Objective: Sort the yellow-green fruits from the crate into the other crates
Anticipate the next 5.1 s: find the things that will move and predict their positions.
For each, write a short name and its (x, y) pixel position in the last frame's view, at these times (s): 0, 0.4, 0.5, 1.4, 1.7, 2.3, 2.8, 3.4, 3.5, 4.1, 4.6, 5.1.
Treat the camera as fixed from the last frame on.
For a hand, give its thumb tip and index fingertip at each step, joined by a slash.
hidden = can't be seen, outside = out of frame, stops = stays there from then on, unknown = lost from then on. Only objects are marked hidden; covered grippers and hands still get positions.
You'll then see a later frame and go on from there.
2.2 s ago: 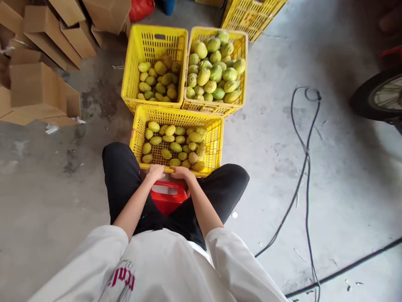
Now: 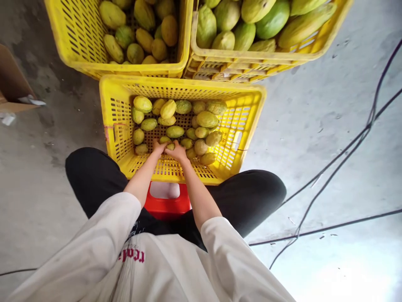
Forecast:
yellow-green oval fruit: hidden (163, 148) (163, 148) (147, 214) (148, 219) (136, 210) (144, 207) (152, 200) (148, 197) (149, 207) (147, 199) (148, 202)
yellow-green oval fruit: (171, 147) (176, 150) (181, 153) (176, 202) (179, 210) (166, 211) (171, 215) (175, 200) (170, 197) (177, 201) (174, 202) (174, 202)
right hand: (165, 151)/(168, 146) (172, 145)/(172, 140) (181, 148)/(180, 138) (185, 187)/(177, 168) (187, 190)/(181, 174) (174, 185)/(171, 175) (173, 193)/(180, 175) (182, 184)/(180, 171) (174, 181)/(173, 171) (186, 182)/(180, 172) (173, 182)/(171, 174) (177, 181)/(173, 173)

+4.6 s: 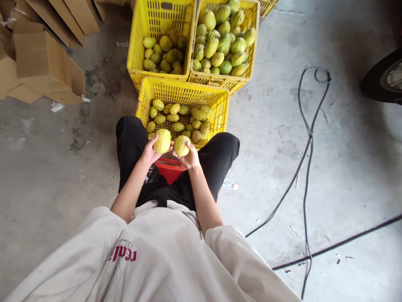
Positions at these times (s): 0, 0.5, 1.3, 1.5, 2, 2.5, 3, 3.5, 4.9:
left hand: (157, 133)/(165, 130) (157, 134)/(165, 128) (159, 133)/(165, 131) (163, 134)/(163, 130) (162, 134)/(163, 132) (161, 134)/(161, 130) (171, 139)/(167, 138) (163, 135)/(161, 133) (172, 139)/(165, 135)

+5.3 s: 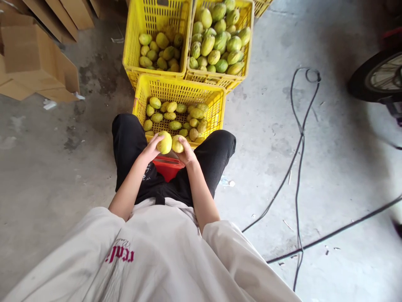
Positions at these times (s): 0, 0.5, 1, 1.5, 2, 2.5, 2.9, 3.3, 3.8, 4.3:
left hand: (165, 135)/(162, 134) (166, 134)/(160, 133) (161, 131)/(159, 131) (172, 141)/(164, 132) (168, 135)/(161, 131) (168, 136)/(161, 128) (167, 136)/(164, 130) stops

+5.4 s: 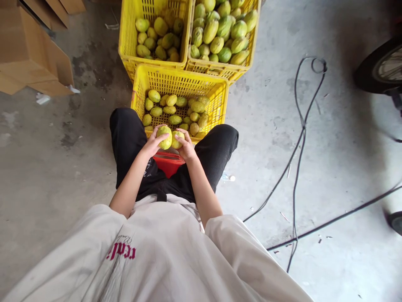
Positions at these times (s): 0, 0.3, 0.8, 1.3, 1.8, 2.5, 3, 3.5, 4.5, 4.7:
left hand: (170, 134)/(165, 127) (174, 137)/(168, 130) (166, 128)/(161, 123) (168, 131)/(163, 127) (167, 132)/(161, 124) (160, 134)/(161, 127) (167, 129)/(164, 126) (167, 131)/(162, 126) (170, 135)/(162, 128) (169, 135)/(159, 128)

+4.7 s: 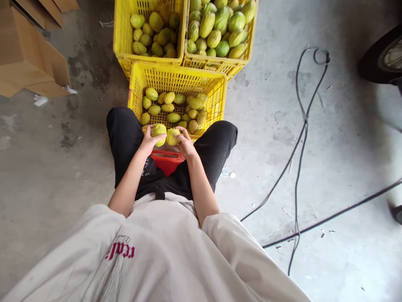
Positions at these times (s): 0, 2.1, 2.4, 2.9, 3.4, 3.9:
yellow-green oval fruit: (159, 135) (159, 143) (163, 140) (169, 135) (175, 131) (175, 131)
yellow-green oval fruit: (173, 137) (196, 101) hidden hidden hidden hidden
left hand: (167, 134)/(157, 126) (166, 138)/(156, 135) unknown
right hand: (172, 132)/(175, 129) (196, 108)/(191, 107) (186, 137)/(186, 133) (189, 132)/(185, 130) (177, 143)/(178, 139) (178, 143)/(178, 142)

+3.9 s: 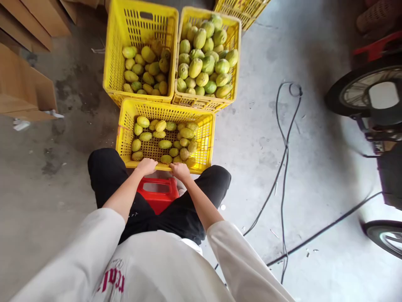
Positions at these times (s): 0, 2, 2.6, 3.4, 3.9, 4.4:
yellow-green oval fruit: hidden hidden hidden (180, 153) (152, 168) (145, 183)
yellow-green oval fruit: hidden (185, 155) (184, 160) (181, 172) (165, 202) (167, 202)
left hand: (155, 169)/(156, 168) (159, 176)/(159, 171) (159, 177)/(159, 171) (172, 167)/(169, 153) (146, 157)/(149, 162) (142, 176)/(147, 174)

